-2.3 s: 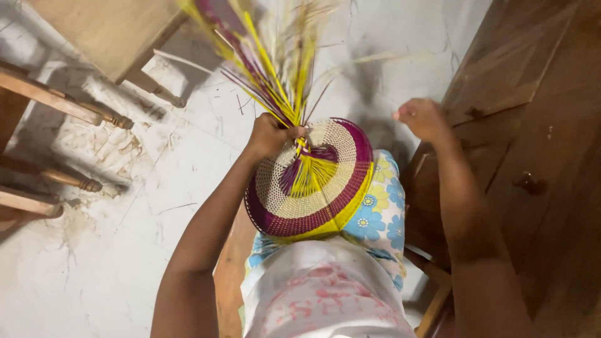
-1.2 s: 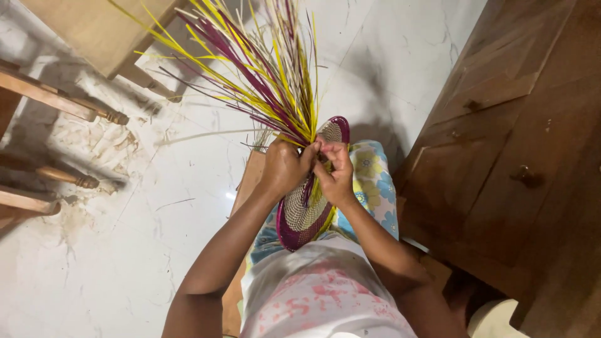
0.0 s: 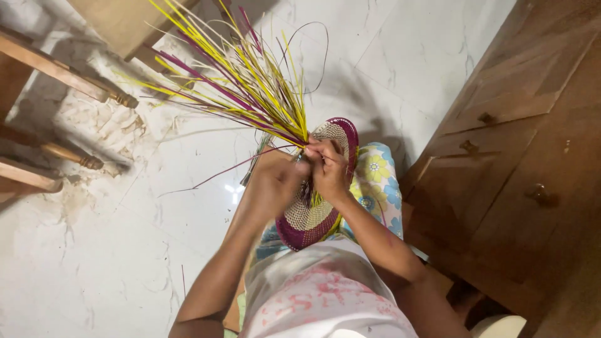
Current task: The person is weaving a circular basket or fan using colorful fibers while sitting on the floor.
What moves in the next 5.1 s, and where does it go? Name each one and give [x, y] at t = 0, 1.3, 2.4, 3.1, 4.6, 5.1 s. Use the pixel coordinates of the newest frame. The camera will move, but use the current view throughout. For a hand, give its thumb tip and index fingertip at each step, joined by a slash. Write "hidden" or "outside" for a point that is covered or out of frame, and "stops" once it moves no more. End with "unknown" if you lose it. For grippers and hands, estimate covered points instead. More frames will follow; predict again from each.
round woven fan with loose yellow and purple fibers: [314, 180] [310, 182] [317, 182] [322, 184] stops
left hand: [306, 176]/[305, 183] [309, 149]/[312, 139] [306, 153]/[308, 150] [300, 201]/[308, 203] [319, 158]/[326, 157] [302, 173]/[303, 172]
right hand: [306, 149]/[306, 149] [311, 152]/[311, 151] [317, 123]/[319, 116] [309, 171]/[312, 163] [337, 116]/[330, 112] [326, 157]/[326, 154]

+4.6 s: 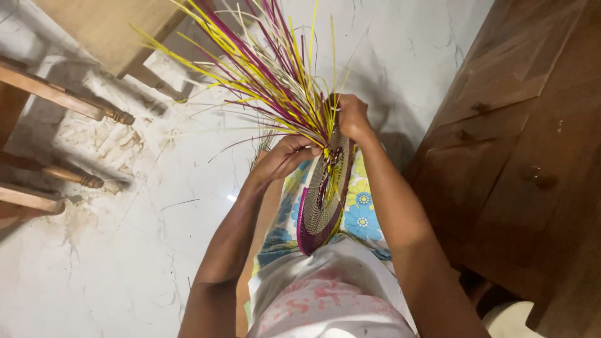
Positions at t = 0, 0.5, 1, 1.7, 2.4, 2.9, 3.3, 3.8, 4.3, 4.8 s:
left hand: [318, 153]/[326, 152] [301, 169]/[302, 168] [321, 158]/[311, 159] [299, 141]/[302, 142] [309, 131]/[309, 125] [314, 130]/[310, 128] [313, 129]/[304, 130] [294, 154]/[297, 151] [308, 146]/[308, 149] [313, 154]/[310, 145]
right hand: [335, 110]/[328, 106] [325, 151]/[324, 148] [303, 186]/[298, 183] [327, 144]/[330, 138] [327, 144]/[327, 139] [325, 136]/[327, 131] [325, 127]/[322, 121] [309, 158]/[315, 153] [309, 157]/[306, 155] [323, 143]/[319, 144]

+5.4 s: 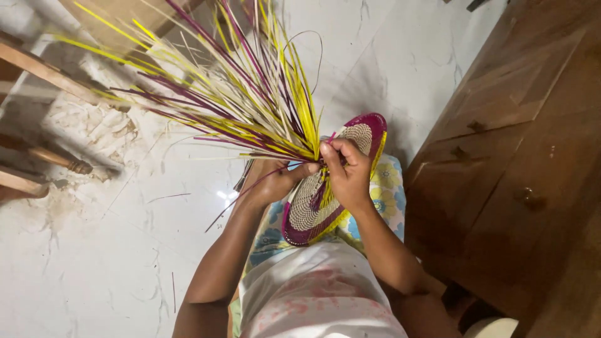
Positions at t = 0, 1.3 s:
left hand: [315, 171]/[318, 155] [299, 175]/[301, 158]
right hand: [322, 145]/[322, 149] [312, 186]/[309, 181]

